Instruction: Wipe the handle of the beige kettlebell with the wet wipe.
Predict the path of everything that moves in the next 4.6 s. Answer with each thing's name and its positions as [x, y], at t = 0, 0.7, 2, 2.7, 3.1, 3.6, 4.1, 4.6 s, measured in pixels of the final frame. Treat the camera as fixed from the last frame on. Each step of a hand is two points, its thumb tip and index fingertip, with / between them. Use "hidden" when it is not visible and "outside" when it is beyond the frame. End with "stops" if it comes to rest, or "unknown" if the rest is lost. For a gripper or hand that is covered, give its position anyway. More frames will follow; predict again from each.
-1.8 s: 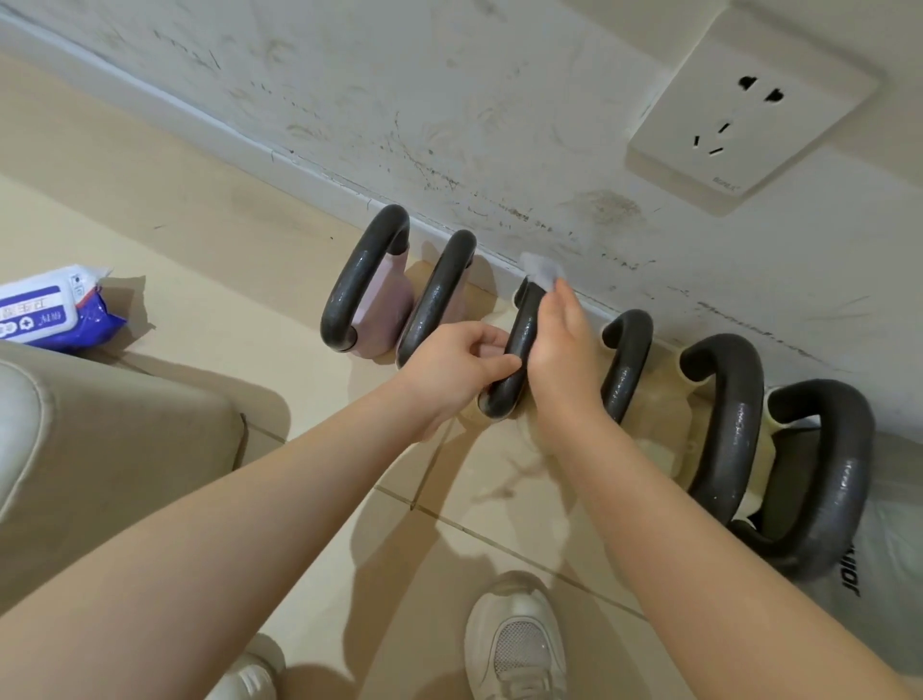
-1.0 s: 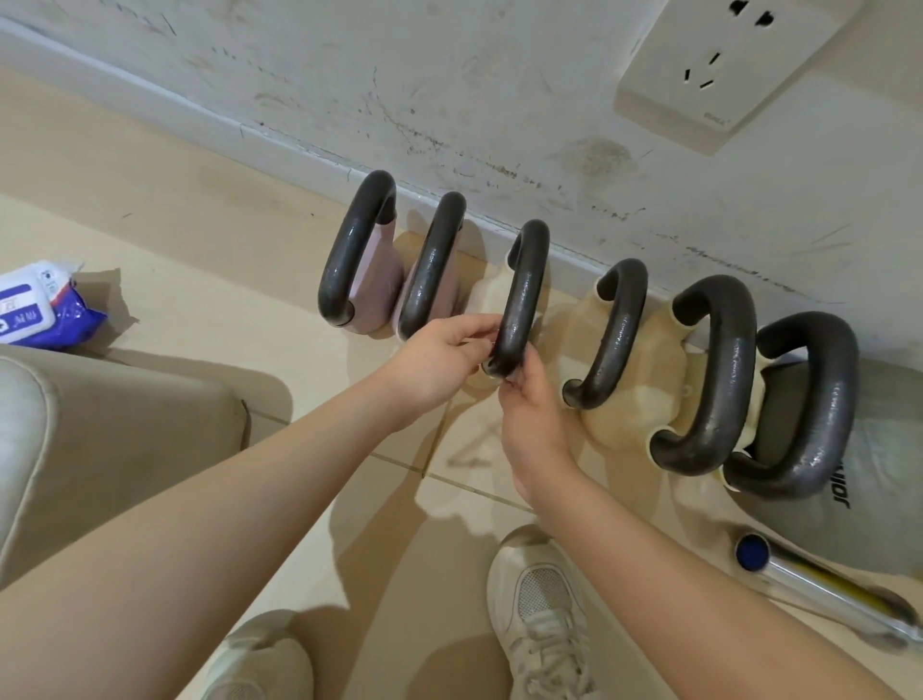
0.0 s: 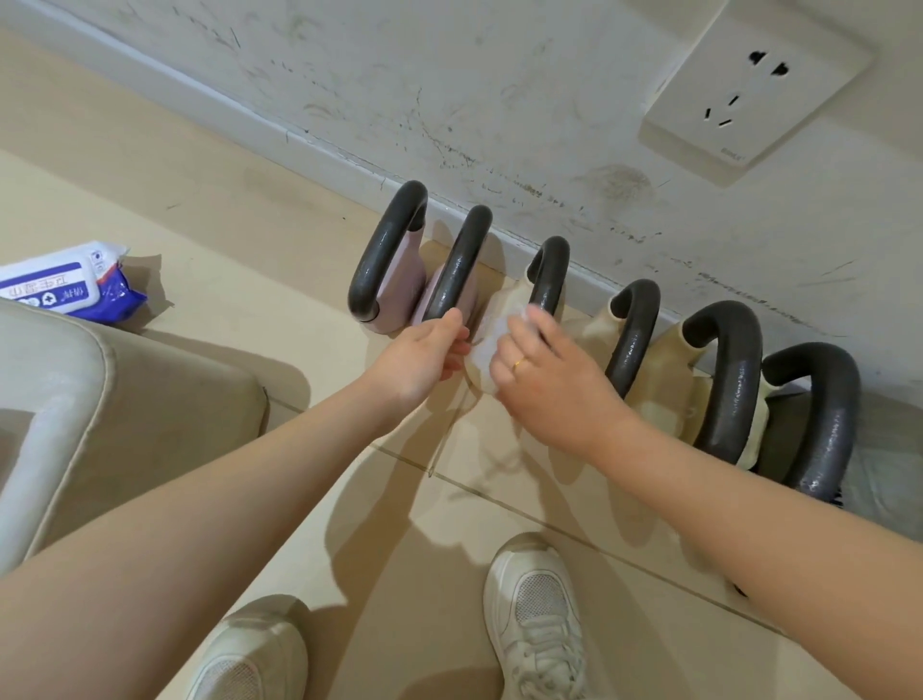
white wet wipe: [490, 354] [545, 259] [537, 303] [521, 319] [530, 348] [527, 363] [602, 375] [773, 344]
left hand: [455, 306]/[471, 333] [551, 319]/[525, 334] [502, 307]/[523, 318] [510, 294]/[534, 324] [517, 347]/[510, 346] [504, 320]/[515, 334] [621, 362]/[611, 354] [619, 315]/[617, 326]
right hand: [517, 367]/[527, 358] [531, 306]/[509, 294] [564, 290]/[525, 286] [490, 408]/[524, 348] [484, 377]/[526, 338] [512, 369]/[512, 341] [605, 376]/[597, 362] [792, 318]/[784, 326]

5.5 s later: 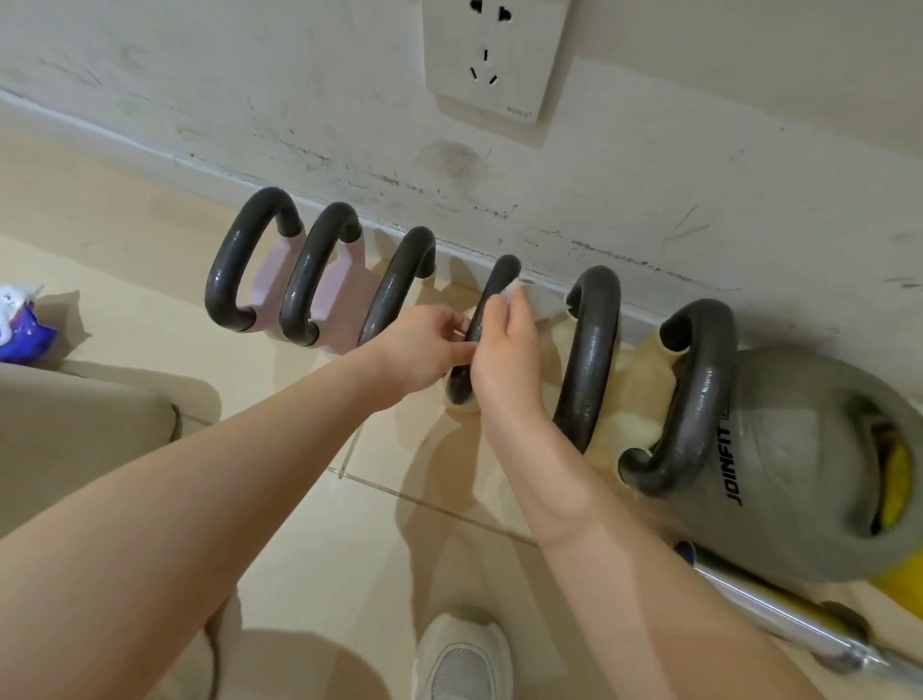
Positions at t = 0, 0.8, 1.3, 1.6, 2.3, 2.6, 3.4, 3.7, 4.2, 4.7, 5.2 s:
white wet wipe: [513, 290] [474, 271] [481, 307] [484, 325] [492, 364] [453, 369] [470, 362] [477, 328] [474, 330] [471, 332] [503, 387]
left hand: [485, 350]/[477, 342] [474, 355]/[488, 351] [480, 343]/[496, 330] [476, 345]/[488, 336] [442, 282]/[457, 321] [470, 293]/[479, 326] [483, 292]/[497, 335] [464, 253]/[484, 299] [468, 310]/[494, 313] [450, 239]/[465, 291] [494, 270]/[517, 284]
right hand: [499, 294]/[482, 284] [486, 264]/[461, 273] [445, 249]/[486, 302] [435, 277]/[479, 317] [468, 405]/[472, 374] [447, 412]/[465, 344] [453, 386]/[482, 350] [468, 324]/[512, 288] [499, 250]/[491, 238] [452, 387]/[461, 394] [541, 354]/[517, 346]

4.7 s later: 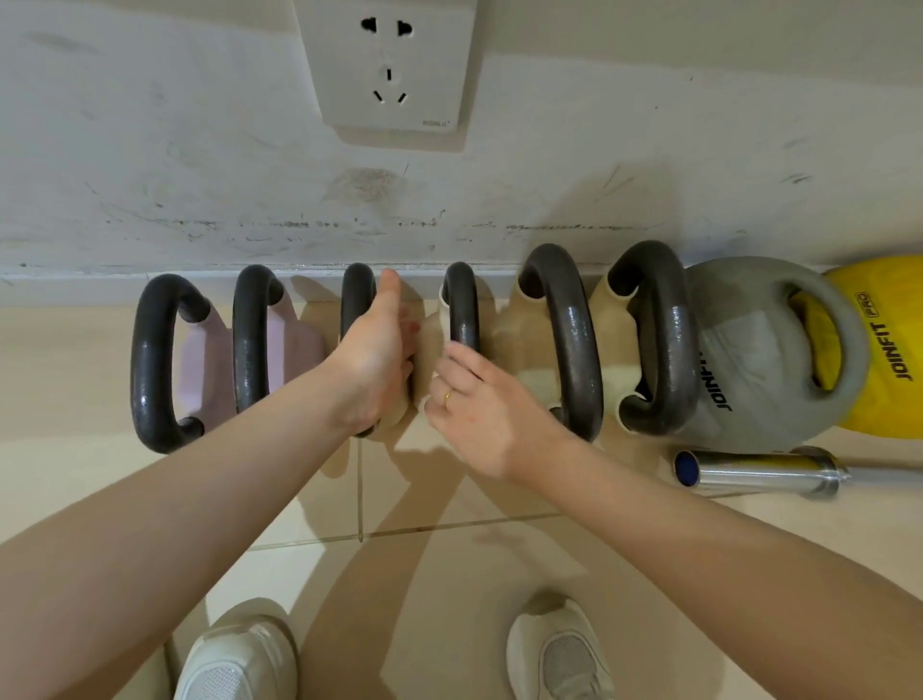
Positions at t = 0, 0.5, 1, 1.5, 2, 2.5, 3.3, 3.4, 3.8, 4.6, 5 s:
white wet wipe: [446, 351] [530, 408] [601, 388] [699, 306] [577, 359] [578, 430] [565, 300] [576, 284] [537, 257] hidden hidden
left hand: [397, 270]/[422, 312] [467, 292]/[490, 296] [580, 370]/[577, 383] [564, 307]/[560, 315] [569, 316]/[566, 321] [579, 324]/[570, 320] [571, 315]/[587, 325] [583, 329]/[591, 325] [576, 368]/[583, 350] [546, 329]/[546, 310] [532, 315]/[534, 311]
right hand: [451, 413]/[458, 414] [553, 363]/[528, 364] [609, 364]/[597, 347] [706, 309]/[676, 330] [588, 323]/[566, 323] [566, 428]/[570, 390] [565, 315]/[574, 259] [570, 298]/[572, 251] [548, 248]/[522, 249] [520, 330]/[536, 338] [557, 453]/[552, 409]

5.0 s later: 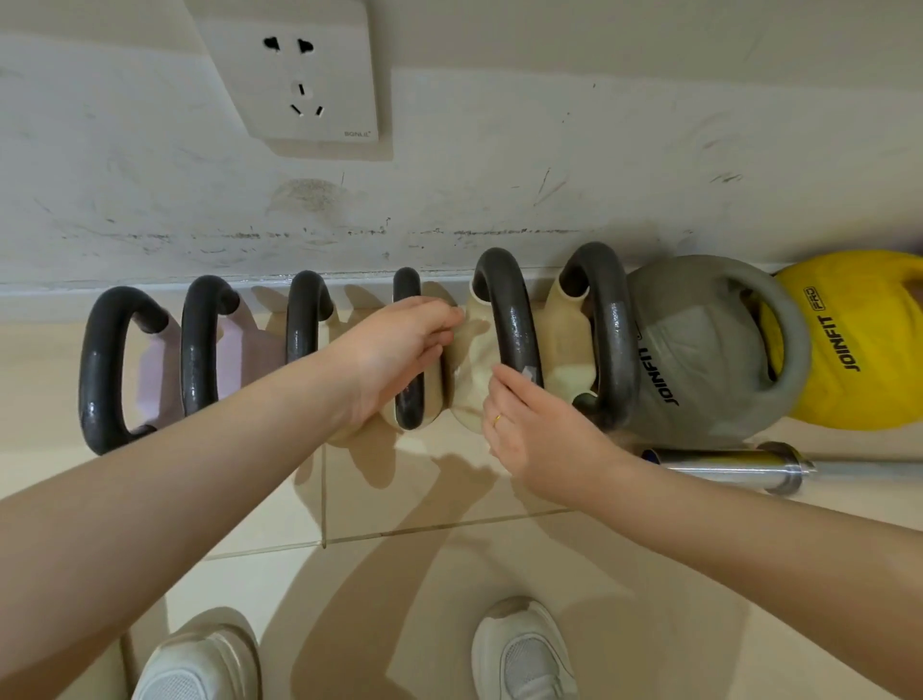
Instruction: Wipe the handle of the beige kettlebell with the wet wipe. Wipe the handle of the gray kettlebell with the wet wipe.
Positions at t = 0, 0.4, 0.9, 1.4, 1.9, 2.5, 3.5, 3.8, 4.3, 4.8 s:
white wet wipe: hidden [492, 420] [536, 399] [524, 285] [512, 398] [710, 293] [595, 309] [596, 300] [609, 252] [621, 261]
left hand: [465, 314]/[467, 310] [518, 333]/[500, 313] [519, 340]/[507, 310] [455, 293]/[464, 321] [444, 287]/[462, 327] [647, 406]/[581, 365] [633, 372]/[618, 374] [624, 398]/[608, 401] [629, 393]/[606, 396] [629, 386]/[610, 384]
right hand: [508, 452]/[504, 409] [519, 445]/[502, 392] [553, 370]/[488, 378] [532, 261]/[487, 291] [493, 432]/[499, 430] [701, 313]/[683, 323] [622, 293]/[589, 293] [619, 297]/[583, 286] [611, 258]/[588, 261] [613, 252]/[593, 275]

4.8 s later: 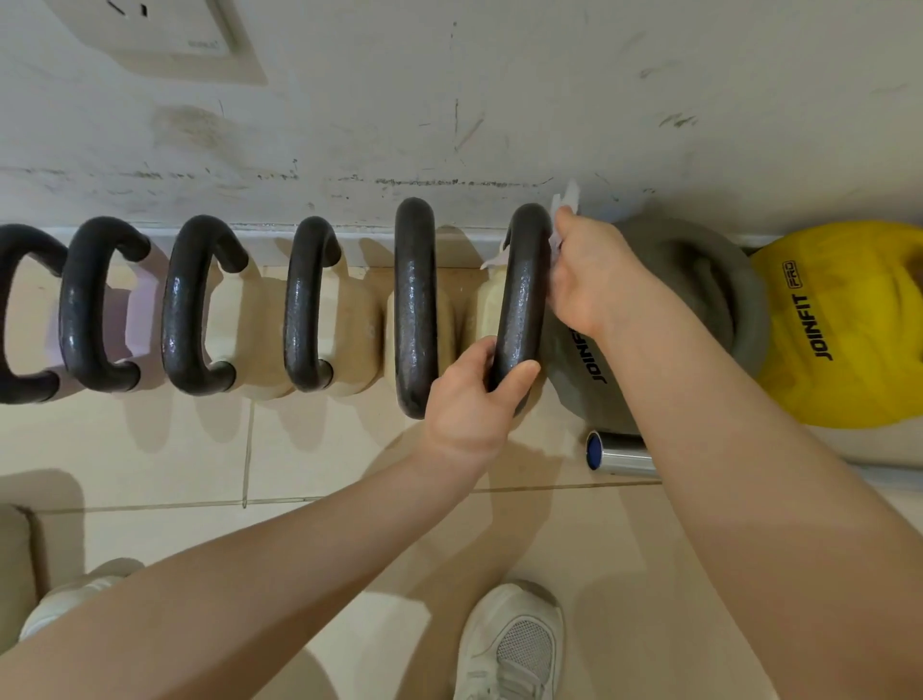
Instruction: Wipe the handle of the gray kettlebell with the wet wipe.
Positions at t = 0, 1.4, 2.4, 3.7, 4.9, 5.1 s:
white wet wipe: [557, 219] [534, 354] [525, 392] [538, 351] [501, 361] [554, 397]
left hand: [539, 358]/[526, 356] [502, 309]/[529, 346] [474, 291]/[483, 319] [502, 313]/[536, 347] [464, 258]/[484, 309] [465, 274]/[486, 315]
right hand: [547, 208]/[527, 235] [541, 353]/[541, 329] [499, 390]/[543, 361] [521, 326]/[515, 333] [527, 420]/[522, 417] [552, 441]/[538, 434]

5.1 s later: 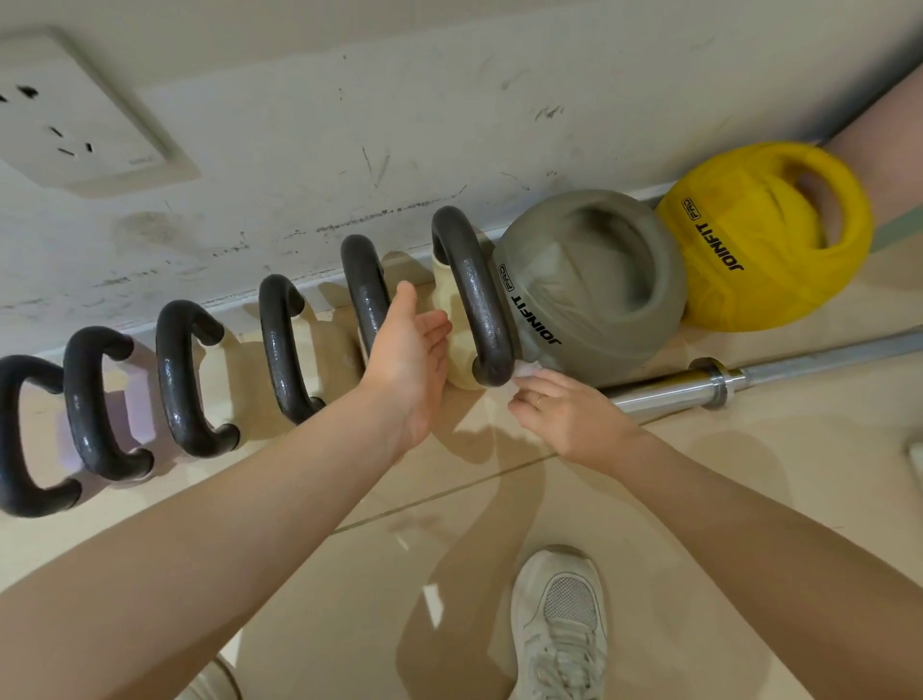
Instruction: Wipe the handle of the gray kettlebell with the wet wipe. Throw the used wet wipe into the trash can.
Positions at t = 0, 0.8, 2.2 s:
white wet wipe: [525, 371] [492, 291] outside
left hand: [410, 284]/[443, 316] [443, 275]/[475, 284] outside
right hand: [533, 408]/[522, 408] [501, 279]/[486, 317] outside

